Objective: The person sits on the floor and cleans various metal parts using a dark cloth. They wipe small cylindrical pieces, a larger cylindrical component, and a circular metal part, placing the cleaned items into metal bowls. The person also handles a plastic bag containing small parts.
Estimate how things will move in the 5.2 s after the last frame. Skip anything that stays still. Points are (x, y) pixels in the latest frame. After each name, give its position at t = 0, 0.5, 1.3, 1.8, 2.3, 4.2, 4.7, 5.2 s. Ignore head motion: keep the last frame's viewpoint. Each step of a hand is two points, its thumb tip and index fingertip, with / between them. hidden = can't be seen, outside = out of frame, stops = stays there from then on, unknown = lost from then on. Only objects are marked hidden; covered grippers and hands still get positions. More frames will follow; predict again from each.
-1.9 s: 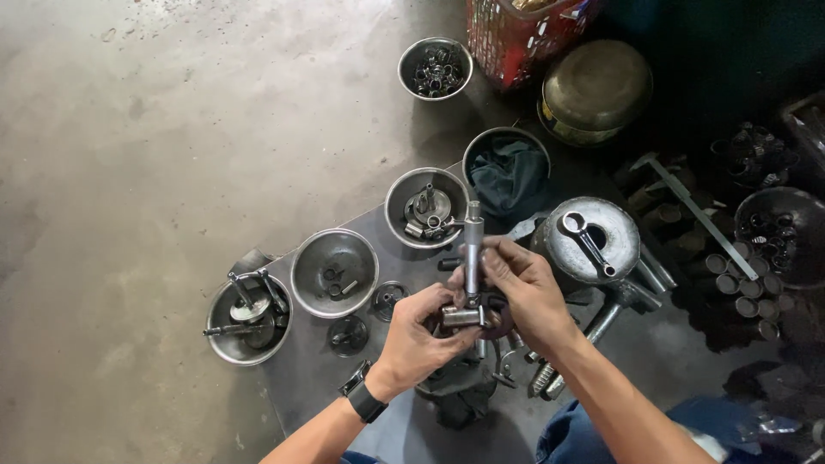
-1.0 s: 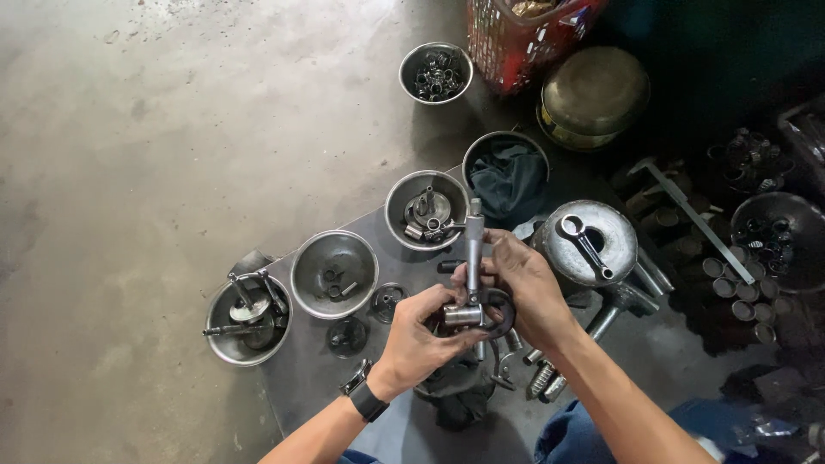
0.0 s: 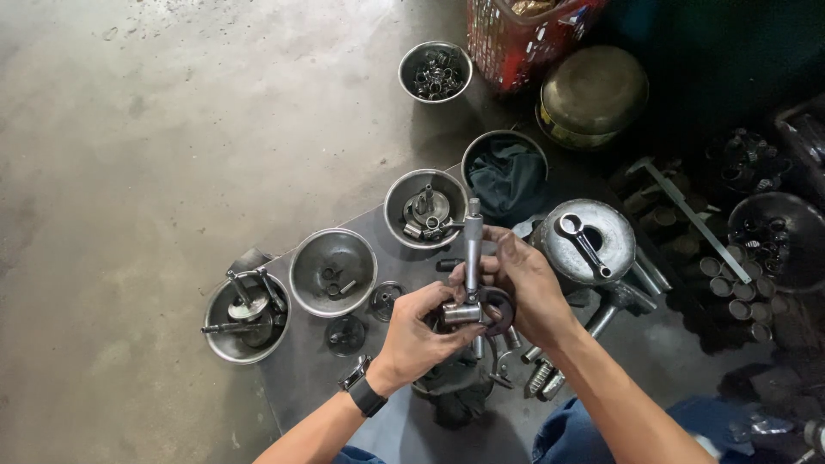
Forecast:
micrometer: (474, 269) (474, 270) (472, 268) (477, 264) (465, 284) hidden hidden hidden
shiny steel cylindrical pin: (463, 313) (462, 313) (460, 312) (463, 313) (339, 278) hidden hidden (338, 263)
left hand: (478, 332)/(461, 307) (478, 332)/(462, 303) (478, 327)/(459, 306) (471, 327)/(457, 302) (340, 284)/(335, 272) (591, 332)/(610, 324) (503, 252)/(510, 232) (318, 259)/(318, 253)
right hand: (511, 238)/(470, 233) (487, 248)/(457, 249) (510, 235)/(470, 229) (484, 244)/(465, 255) (481, 262)/(448, 269) outside outside unknown

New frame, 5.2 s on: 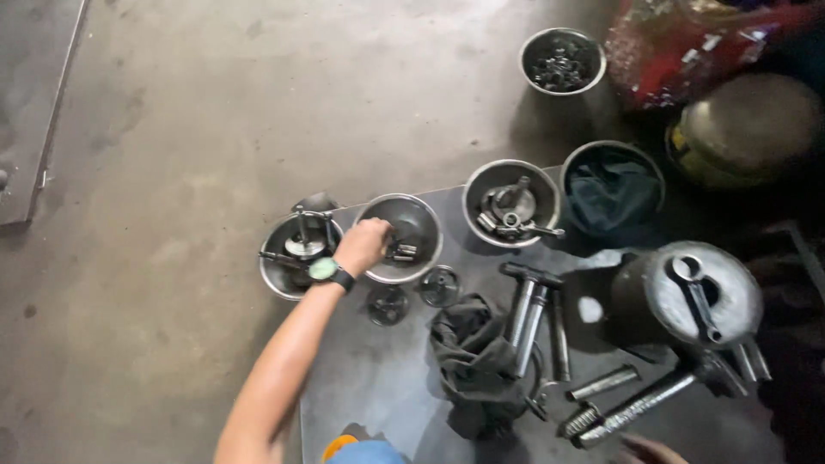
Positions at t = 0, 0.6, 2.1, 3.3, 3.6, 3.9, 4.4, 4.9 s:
shiny steel cylindrical pin: (406, 249) hidden (451, 372) (413, 244) (407, 246) (399, 248) stops
dark grey cloth: (474, 358) (474, 358) (474, 358) (474, 358) (474, 358) (465, 374) (474, 388) (469, 359)
left hand: (389, 239)/(391, 233) (417, 253)/(416, 252) (431, 396)/(437, 356) (414, 252)/(406, 240) (419, 257)/(408, 251) (459, 378)/(452, 355) (457, 350)/(467, 353) (459, 343)/(467, 324)

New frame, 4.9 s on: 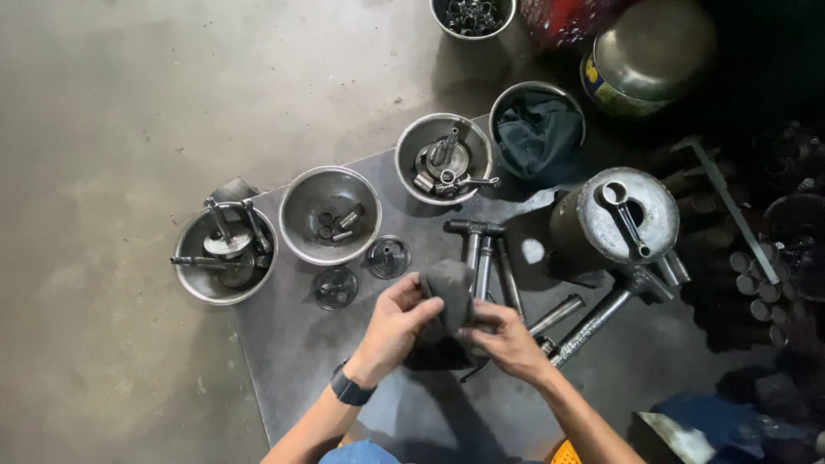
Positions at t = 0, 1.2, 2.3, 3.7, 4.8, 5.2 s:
dark grey cloth: (446, 313) (488, 276) (459, 317) (457, 323) (454, 342) (452, 339)
small dark metal bearing sleeve: hidden hidden hidden (440, 264) (431, 291) (437, 292)
left hand: (433, 300)/(437, 280) (433, 258)/(443, 260) (432, 299)/(446, 299) (415, 281)/(434, 281) (410, 286)/(433, 279) (417, 291)/(435, 290)
right hand: (465, 334)/(457, 324) (575, 259)/(575, 243) (470, 294)/(466, 281) (436, 279)/(440, 259) (444, 303)/(443, 273) (440, 303)/(441, 281)

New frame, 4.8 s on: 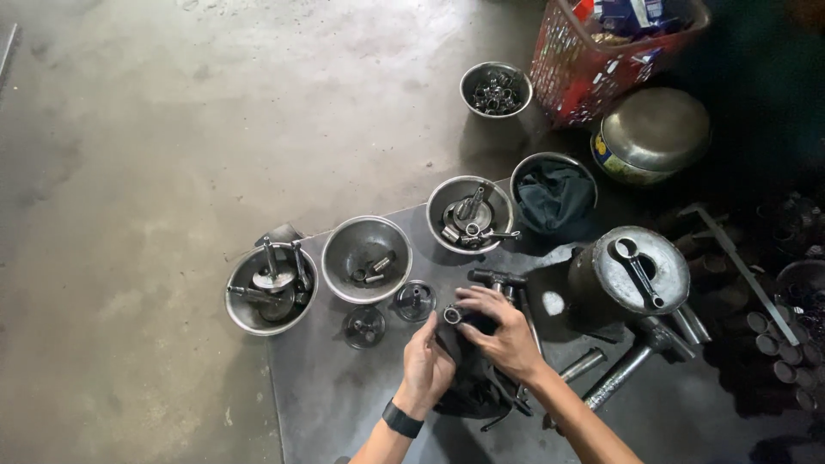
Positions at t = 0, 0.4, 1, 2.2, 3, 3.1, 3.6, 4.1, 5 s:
dark grey cloth: (469, 374) (469, 371) (468, 369) (466, 352) (473, 362) (475, 361) (456, 358) (485, 340) (483, 330)
crankshaft half (metal disc with shaft): (363, 326) (363, 326) (363, 326) (363, 326) (363, 326) (363, 326) (363, 326) (364, 314) (452, 288)
small dark metal bearing sleeve: (452, 314) (459, 315) hidden (486, 302) (429, 268) (389, 247) (390, 248) (390, 248) hidden
left hand: (432, 311)/(454, 306) (437, 319)/(454, 318) (437, 318)/(452, 318) (423, 314)/(450, 306) (442, 331)/(446, 335) (442, 336)/(449, 337) (426, 352)/(437, 351) (420, 368)/(433, 360) (440, 274)/(454, 271)
right hand: (465, 325)/(465, 298) (461, 326)/(462, 305) (463, 321)/(470, 303) (483, 317)/(484, 293) (426, 282)/(427, 264) (393, 267)/(395, 249) (423, 252)/(422, 248) (357, 322)/(363, 308) (525, 305)/(540, 257)

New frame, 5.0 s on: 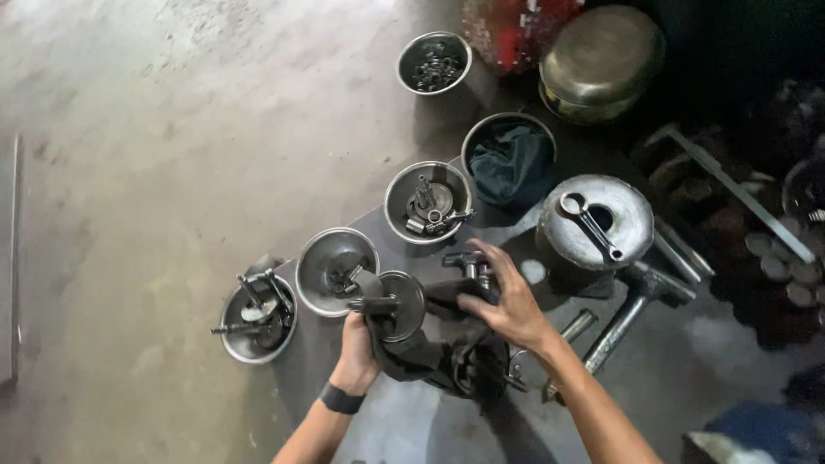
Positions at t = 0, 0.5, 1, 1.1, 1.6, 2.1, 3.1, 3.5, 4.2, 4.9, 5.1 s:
dark grey cloth: (436, 340) (379, 331) (406, 326) (402, 324) (396, 348) (400, 364) (386, 360) (383, 347) (374, 350) (386, 357) (386, 347)
crankshaft half (metal disc with shaft): (393, 305) (298, 283) (397, 341) (392, 338) (374, 330) (378, 328) (374, 332) (365, 344) (375, 360) (360, 344) (379, 356)
left hand: (370, 297)/(388, 289) (259, 297)/(297, 277) (377, 337)/(383, 322) (371, 339)/(376, 324) (363, 350)/(369, 345) (353, 357)/(358, 347) (353, 362)/(350, 350) (353, 362)/(358, 357) (354, 363)/(359, 355) (349, 359)/(350, 346) (359, 358)/(361, 347)
right hand: (450, 315)/(456, 260) (481, 366)/(477, 334) (367, 331)/(349, 279) (370, 336)/(360, 295) (371, 345)/(370, 310) (407, 331)/(408, 344) (392, 318)/(390, 325) (373, 337)/(371, 301) (357, 340)/(360, 325) (368, 343)/(363, 314) (365, 335)/(362, 309)

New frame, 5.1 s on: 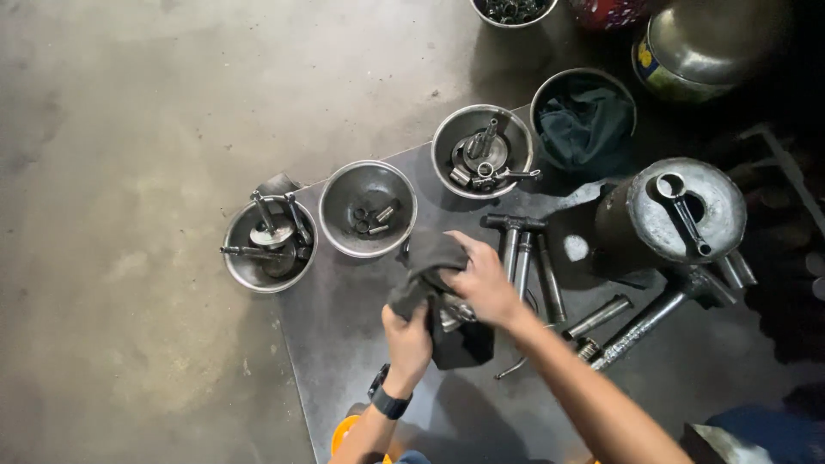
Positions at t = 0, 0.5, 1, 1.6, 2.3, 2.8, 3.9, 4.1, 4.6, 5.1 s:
dark grey cloth: (441, 294) (442, 281) (443, 292) (512, 291) (455, 289) (462, 296) (469, 297) (463, 297) (462, 290) (461, 301)
crankshaft half (metal disc with shaft): (445, 303) (446, 294) (352, 261) (425, 279) (470, 282) (479, 284) (496, 277) (496, 300) (484, 274) (461, 267)
left hand: (424, 302)/(426, 291) (418, 306)/(418, 292) (324, 272)/(351, 255) (415, 292)/(409, 277) (464, 308)/(462, 276) (486, 317)/(479, 275) (478, 319)/(488, 291) (480, 334)/(482, 279) (477, 313)/(483, 275) (449, 295)/(454, 266)
right hand: (445, 279)/(442, 251) (438, 278)/(428, 228) (558, 302)/(566, 271) (622, 283)/(607, 281) (510, 298)/(490, 285) (491, 294)/(485, 280) (495, 303)/(498, 284) (491, 328)/(482, 318) (495, 303)/(495, 284) (467, 311)/(472, 310)

